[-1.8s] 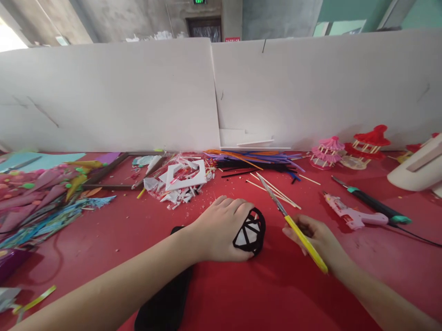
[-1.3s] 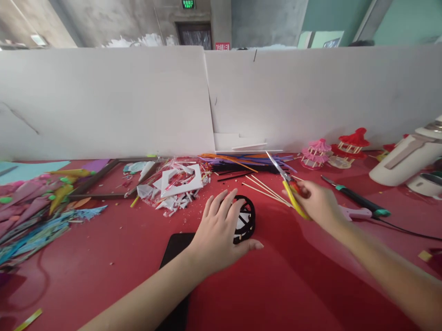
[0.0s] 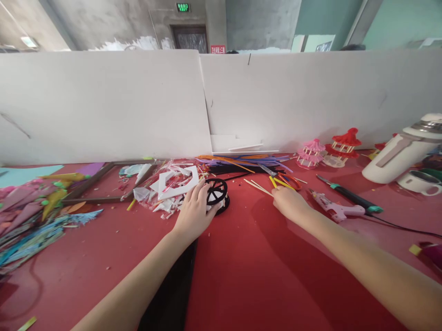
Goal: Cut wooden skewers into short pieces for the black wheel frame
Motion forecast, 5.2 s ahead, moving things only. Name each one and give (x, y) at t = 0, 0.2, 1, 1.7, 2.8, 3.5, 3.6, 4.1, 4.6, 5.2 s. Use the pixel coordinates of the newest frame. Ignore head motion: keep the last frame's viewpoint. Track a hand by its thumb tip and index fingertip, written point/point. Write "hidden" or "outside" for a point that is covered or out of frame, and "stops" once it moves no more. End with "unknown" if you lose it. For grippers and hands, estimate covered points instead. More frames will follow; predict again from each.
yellow and red handled scissors: (274, 177) (274, 177) (274, 177) (274, 177) (273, 176) (301, 193) (294, 205) (285, 235) stops
single wooden skewer: hidden hidden (293, 154) (241, 246) (225, 206) (223, 203) (224, 203) (234, 205) (242, 203) (246, 201)
bunch of wooden skewers: (261, 188) (263, 188) (303, 171) stops
left hand: (218, 203)/(212, 185) (220, 210)/(215, 189) (248, 252)/(254, 239) (251, 229)/(251, 222) (230, 209)/(232, 200) (227, 206)/(223, 188) (229, 206)/(226, 189) (239, 216)/(242, 206) (243, 219)/(246, 216) (237, 214)/(243, 218)
right hand: (271, 204)/(272, 195) (270, 200)/(271, 192) (300, 161)/(302, 160) (264, 215)/(253, 212) (277, 183)/(278, 177) (297, 200)/(305, 197) (295, 214)/(305, 212) (290, 241)/(292, 233) (289, 242)/(287, 231) (289, 242)/(284, 232)

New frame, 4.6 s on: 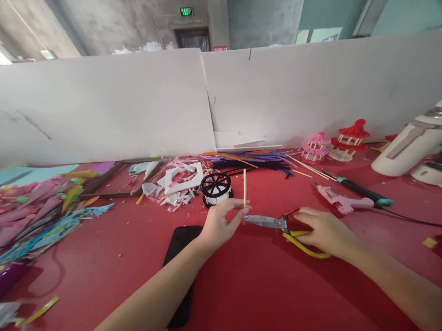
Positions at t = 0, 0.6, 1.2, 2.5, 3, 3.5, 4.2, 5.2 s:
single wooden skewer: (244, 195) (249, 194) (257, 193) (261, 185) (261, 186) (257, 187) (255, 189) (255, 190)
left hand: (246, 210)/(249, 208) (240, 205)/(246, 209) (233, 203)/(243, 207) unknown

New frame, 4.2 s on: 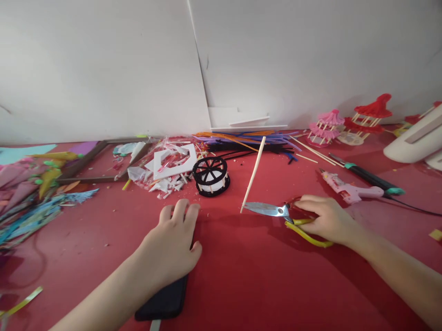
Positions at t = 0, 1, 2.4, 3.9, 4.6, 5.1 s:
yellow and red handled scissors: (286, 213) (286, 216) (291, 208) (293, 225) (267, 193) (260, 188)
single wooden skewer: (253, 175) (253, 177) (232, 182) (250, 190) (229, 157) (221, 156)
left hand: (192, 237)/(196, 214) (247, 208)/(247, 202) (238, 195)/(239, 182) (250, 207)/(252, 203) (183, 162)/(182, 159) (197, 168)/(191, 161)
right hand: (293, 221)/(292, 213) (294, 221)/(291, 211) (296, 217)/(295, 204) (300, 238)/(305, 235) (272, 202)/(280, 198) (262, 197)/(278, 196)

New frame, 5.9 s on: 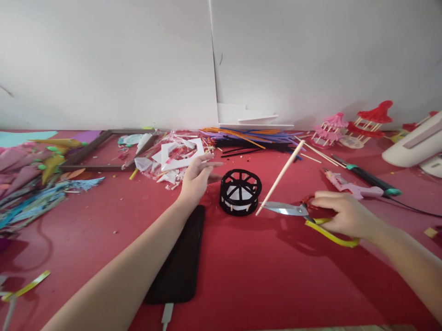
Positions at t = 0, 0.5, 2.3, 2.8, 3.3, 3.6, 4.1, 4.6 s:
black wheel frame: (240, 192) (240, 192) (241, 191) (221, 168) (228, 158) stops
yellow and red handled scissors: (305, 212) (312, 212) hidden (302, 186) (300, 202) (298, 200) (298, 202) (303, 217)
single wooden skewer: (280, 178) (312, 155) hidden (278, 140) (271, 156) (257, 175) (271, 149) (262, 168)
left hand: (213, 168)/(212, 157) (207, 174)/(215, 155) (241, 208)/(251, 193) (216, 177)/(229, 165) (259, 176)/(262, 162) (252, 177)/(255, 183) (239, 186)/(248, 184) (257, 181)/(263, 160)

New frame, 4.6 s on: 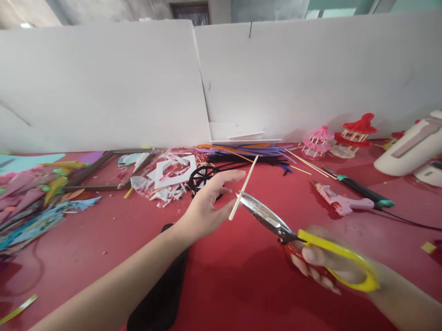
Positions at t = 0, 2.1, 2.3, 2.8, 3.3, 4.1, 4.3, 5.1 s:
yellow and red handled scissors: (287, 236) (305, 235) (305, 235) (302, 235) (304, 237) (298, 234) (298, 233) (286, 224)
single wooden skewer: (244, 188) (244, 227) (244, 225) (241, 225) (240, 230) (245, 217) (245, 217) (250, 209)
left hand: (238, 201)/(243, 180) (259, 203)/(259, 207) (258, 201)/(260, 206) (256, 202)/(255, 207) (256, 206)/(256, 211) (257, 207)/(253, 212) (258, 208)/(254, 212) (259, 209)/(252, 215)
right hand: (297, 252)/(306, 275) (310, 261)/(302, 254) (310, 261)/(302, 255) (296, 259)/(307, 257) (303, 261)/(306, 259) (296, 258)/(306, 254) (297, 258)/(309, 256) (281, 240)/(293, 234)

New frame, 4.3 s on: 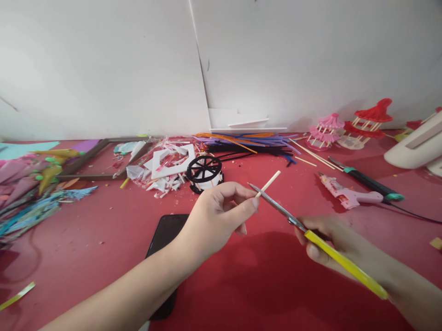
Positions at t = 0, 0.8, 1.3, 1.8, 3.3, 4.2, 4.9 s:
yellow and red handled scissors: (301, 227) (288, 217) (285, 220) (286, 223) (288, 229) stops
single wooden skewer: (245, 210) (251, 202) (255, 208) (258, 213) (262, 220) stops
left hand: (260, 201)/(256, 205) (261, 202)/(253, 208) (256, 214)/(253, 216) (251, 219)/(259, 221) (247, 225)/(263, 227) stops
right hand: (299, 252)/(311, 250) (282, 233)/(294, 227) (279, 234)/(289, 226) (288, 235)/(290, 225) (281, 236)/(295, 227) (289, 235)/(293, 229) (279, 236)/(289, 228)

